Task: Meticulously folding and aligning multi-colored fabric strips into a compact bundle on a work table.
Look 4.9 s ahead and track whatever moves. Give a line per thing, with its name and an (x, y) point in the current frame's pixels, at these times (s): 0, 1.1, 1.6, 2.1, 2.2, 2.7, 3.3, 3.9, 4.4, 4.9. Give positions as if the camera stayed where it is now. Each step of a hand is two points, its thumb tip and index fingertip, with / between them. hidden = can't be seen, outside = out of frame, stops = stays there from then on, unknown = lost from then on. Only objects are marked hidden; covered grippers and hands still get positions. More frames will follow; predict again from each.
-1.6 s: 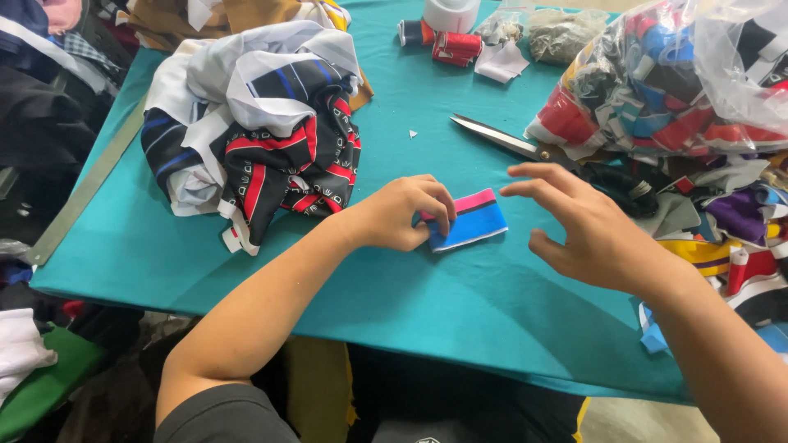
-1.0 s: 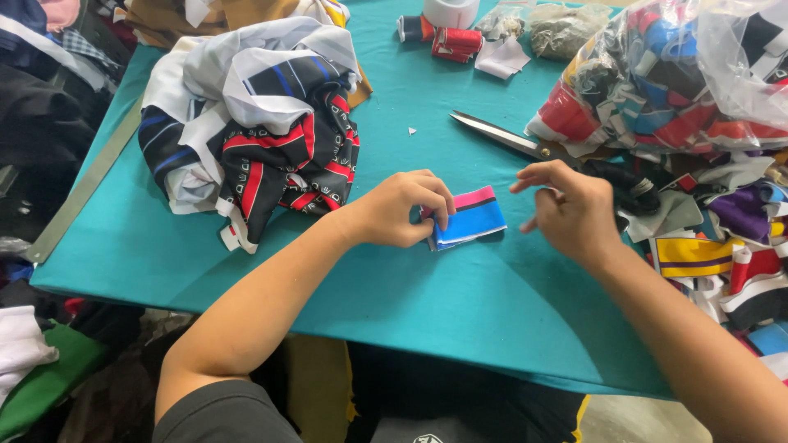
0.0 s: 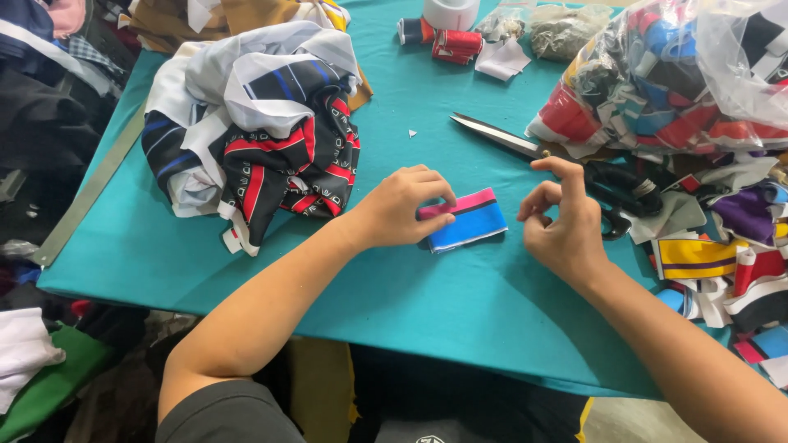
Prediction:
left hand: (448, 216)/(449, 207) (585, 234)/(566, 204) (559, 132)/(556, 160) (568, 98)/(550, 150) (565, 99)/(554, 146) (575, 72)/(541, 126) (567, 88)/(543, 133) (508, 173)/(485, 183) (489, 212)/(482, 186) (484, 210)/(481, 190)
right hand: (544, 216)/(533, 168) (467, 257)/(478, 231) (476, 225)/(496, 208) (481, 232)/(501, 176) (482, 231)/(486, 194) (488, 217)/(504, 173) (482, 210)/(485, 212) (570, 207)/(571, 201) (556, 233)/(530, 219) (567, 215)/(533, 190)

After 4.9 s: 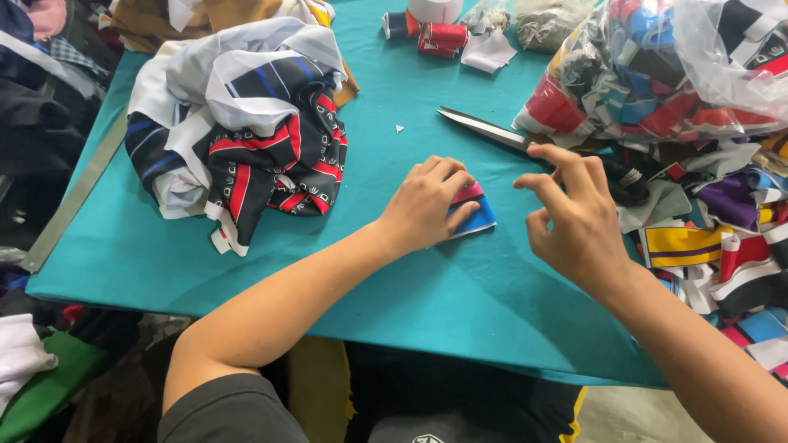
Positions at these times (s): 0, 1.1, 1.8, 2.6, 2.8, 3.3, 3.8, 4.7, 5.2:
folded blue and pink striped fabric: (465, 212) (466, 212) (468, 214) (475, 209) (479, 208) (490, 196) (482, 212) (484, 217) (483, 222)
left hand: (474, 205)/(471, 185) (475, 205)/(471, 187) (471, 206)/(472, 191) (467, 207)/(470, 198) (469, 208)/(472, 197) (461, 195)/(463, 188) (470, 186)/(470, 177) (491, 213)/(484, 201) (486, 191)/(471, 195)
right hand: (556, 207)/(521, 184) (530, 228)/(501, 198) (520, 202)/(503, 197) (493, 208)/(491, 196) (494, 208)/(487, 196) (512, 196)/(506, 190) (481, 228)/(488, 226) (491, 200)/(488, 192) (487, 203)/(485, 194)

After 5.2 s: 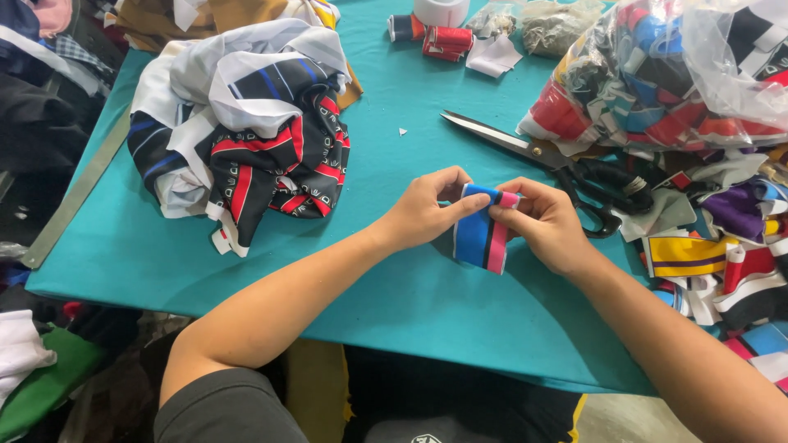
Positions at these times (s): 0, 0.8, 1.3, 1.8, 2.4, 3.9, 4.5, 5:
folded blue and pink striped fabric: (483, 228) (481, 221) (482, 225) (481, 227) (481, 221) (469, 220) (468, 236) (487, 216)
left hand: (486, 197)/(471, 200) (495, 205)/(493, 204) (479, 193)/(482, 184) (481, 196)/(486, 186) (489, 213)/(485, 205) (471, 199)/(476, 191) (472, 215)/(482, 201) (482, 205)/(474, 162)
right hand: (487, 209)/(485, 199) (497, 195)/(492, 189) (498, 196)/(486, 193) (498, 192)/(487, 194) (501, 194)/(495, 193) (479, 230)/(477, 210) (475, 232)/(465, 224) (490, 201)/(479, 196)

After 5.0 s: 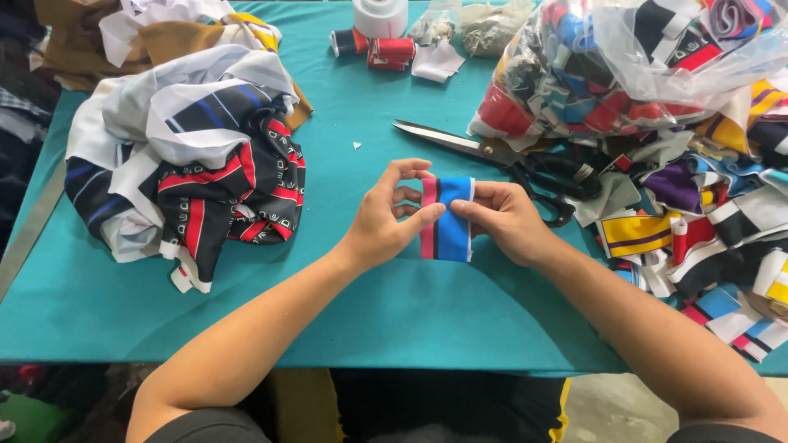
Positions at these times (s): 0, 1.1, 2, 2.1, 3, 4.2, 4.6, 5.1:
left hand: (441, 208)/(428, 167) (445, 213)/(450, 200) (428, 202)/(434, 194) (426, 203)/(433, 192) (416, 181)/(430, 184) (439, 192)/(441, 194) (439, 198)/(433, 194) (445, 203)/(440, 205)
right hand: (448, 203)/(438, 200) (450, 197)/(441, 186) (462, 208)/(440, 194) (461, 205)/(439, 194) (475, 200)/(444, 198) (452, 195)/(447, 194) (440, 209)/(434, 201) (460, 198)/(449, 180)

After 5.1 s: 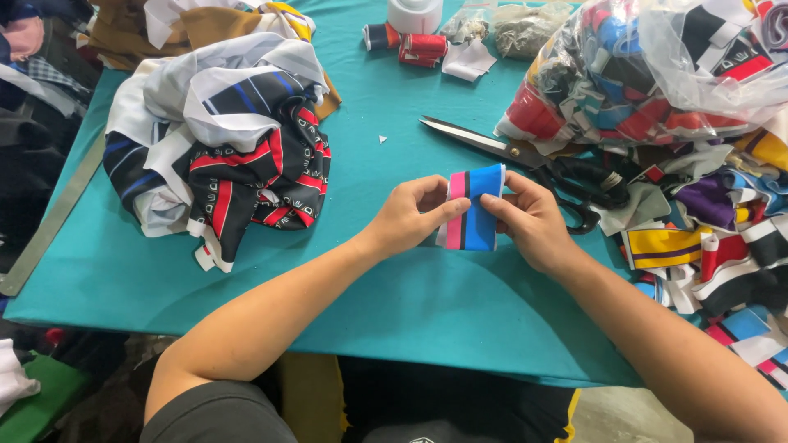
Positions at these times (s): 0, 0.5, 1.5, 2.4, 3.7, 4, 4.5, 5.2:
left hand: (469, 203)/(463, 204) (455, 191)/(452, 204) (460, 202)/(463, 191) (445, 200)/(470, 194) (464, 221)/(464, 211) (465, 219)/(465, 212) (463, 222)/(458, 207) (464, 207)/(458, 196)
right hand: (484, 198)/(474, 180) (471, 206)/(461, 189) (474, 208)/(461, 178) (486, 209)/(470, 185) (484, 216)/(454, 193) (487, 211)/(461, 183) (464, 218)/(457, 195) (474, 204)/(494, 179)

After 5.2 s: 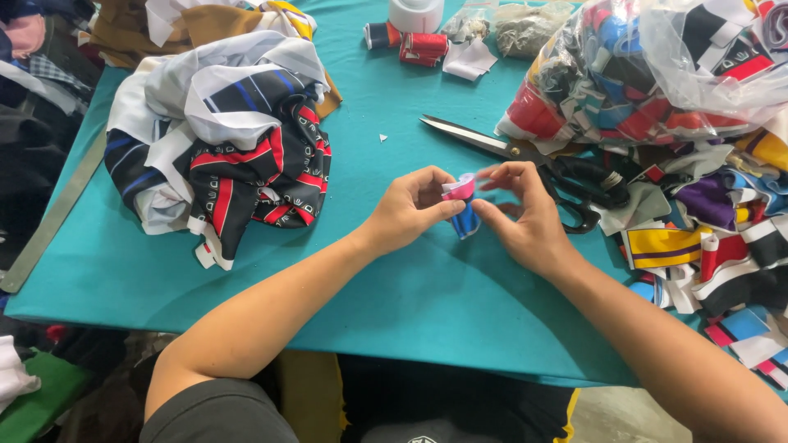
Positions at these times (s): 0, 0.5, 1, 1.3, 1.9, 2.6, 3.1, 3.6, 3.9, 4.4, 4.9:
folded blue and pink striped fabric: (462, 206) (465, 205) (473, 196) (475, 196) (473, 190) (474, 190) (475, 192) (481, 197) (474, 206) (460, 208) (460, 207)
left hand: (464, 206)/(459, 195) (466, 201)/(462, 193) (449, 187)/(446, 182) (448, 191)/(448, 184) (446, 201)/(443, 190) (445, 198)/(449, 187) (447, 194)/(460, 173) (450, 212)/(454, 203) (457, 216)/(460, 211) (455, 205)/(460, 204) (464, 215)/(461, 201)
right hand: (474, 203)/(494, 179) (473, 208)/(477, 195) (507, 189)/(496, 179) (513, 184)/(499, 176) (497, 199)/(492, 178) (496, 188)/(494, 179) (496, 200)/(491, 183) (500, 185)/(498, 176) (490, 196)/(492, 179) (465, 220)/(461, 206) (471, 221)/(463, 211)

